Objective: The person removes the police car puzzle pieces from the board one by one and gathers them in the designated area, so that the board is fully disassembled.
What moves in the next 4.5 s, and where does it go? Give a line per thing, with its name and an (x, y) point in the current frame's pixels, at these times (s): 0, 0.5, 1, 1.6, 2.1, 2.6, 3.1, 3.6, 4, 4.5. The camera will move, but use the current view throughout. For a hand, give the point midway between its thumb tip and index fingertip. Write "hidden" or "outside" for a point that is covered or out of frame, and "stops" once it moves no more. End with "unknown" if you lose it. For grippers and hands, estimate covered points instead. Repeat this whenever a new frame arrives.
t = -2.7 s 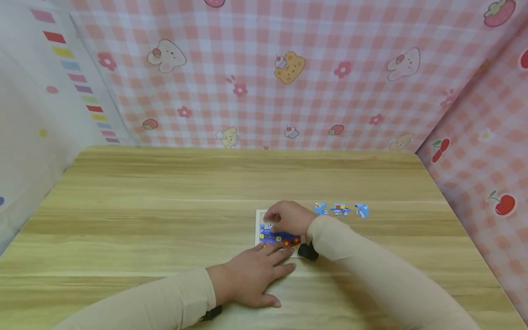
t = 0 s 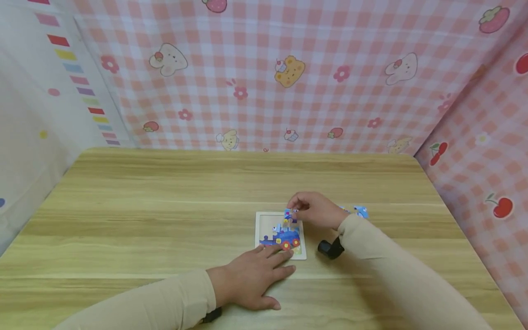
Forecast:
blue puzzle piece with yellow corner dot: (290, 218) (309, 213) (320, 221) (324, 230) stops
right hand: (288, 211) (306, 208) (317, 216) (318, 225) (318, 227) (318, 228) (318, 228) (318, 228) (316, 220) (302, 217)

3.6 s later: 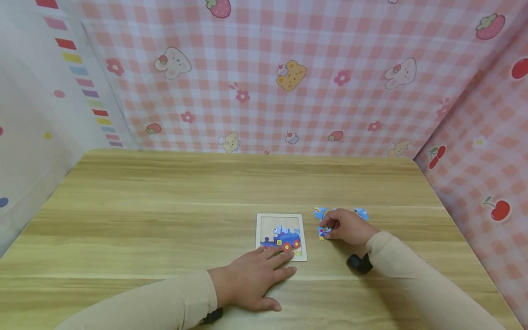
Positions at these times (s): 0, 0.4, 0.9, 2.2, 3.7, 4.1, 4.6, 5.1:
blue puzzle piece with cartoon eye: (279, 236) (279, 236) (279, 236) (279, 235) (279, 234) (284, 226) (302, 218) (324, 218)
right hand: (318, 229) (317, 222) (303, 218) (278, 226) (277, 224) (282, 218) (300, 210) (320, 208)

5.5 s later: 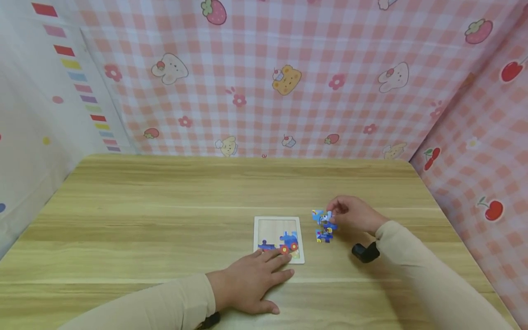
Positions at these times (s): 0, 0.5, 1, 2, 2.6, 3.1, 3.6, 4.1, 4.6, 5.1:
blue puzzle piece with cartoon eye: (329, 223) (343, 230) (344, 235) stops
right hand: (324, 214) (335, 219) (336, 225) (335, 228) (335, 228) (335, 228) (335, 223) (323, 213) (306, 215) (294, 223)

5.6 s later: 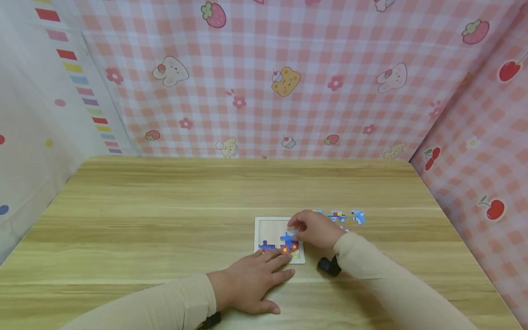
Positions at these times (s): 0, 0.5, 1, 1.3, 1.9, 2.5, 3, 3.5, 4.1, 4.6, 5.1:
plain blue puzzle piece: (289, 238) (288, 239) (288, 238) (288, 238) (289, 239) (298, 230) (318, 218) (340, 217) (357, 228) (364, 235) (364, 235)
right hand: (288, 230) (286, 234) (286, 234) (287, 233) (288, 233) (295, 223) (317, 214) (336, 214) (350, 223) (357, 230) (356, 232)

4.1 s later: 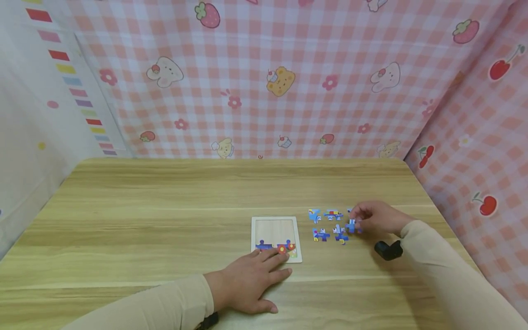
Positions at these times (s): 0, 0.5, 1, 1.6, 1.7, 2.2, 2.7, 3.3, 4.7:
plain blue puzzle piece: (353, 226) (359, 233) stops
right hand: (346, 221) (353, 228) (352, 230) (353, 230) (353, 229) (344, 219) (326, 217) (291, 223) (262, 243)

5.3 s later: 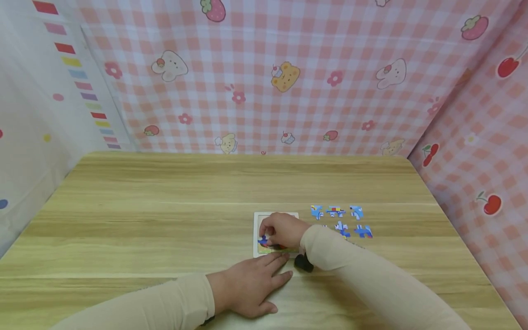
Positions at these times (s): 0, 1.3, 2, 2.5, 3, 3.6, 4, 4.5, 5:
blue and yellow corner puzzle piece: (265, 245) (264, 244) (264, 245) (273, 233) (294, 228) (317, 235) (323, 242) (326, 248) (325, 249)
right hand: (263, 238) (262, 239) (263, 238) (271, 225) (291, 220) (312, 226) (318, 235) (320, 240) (319, 243)

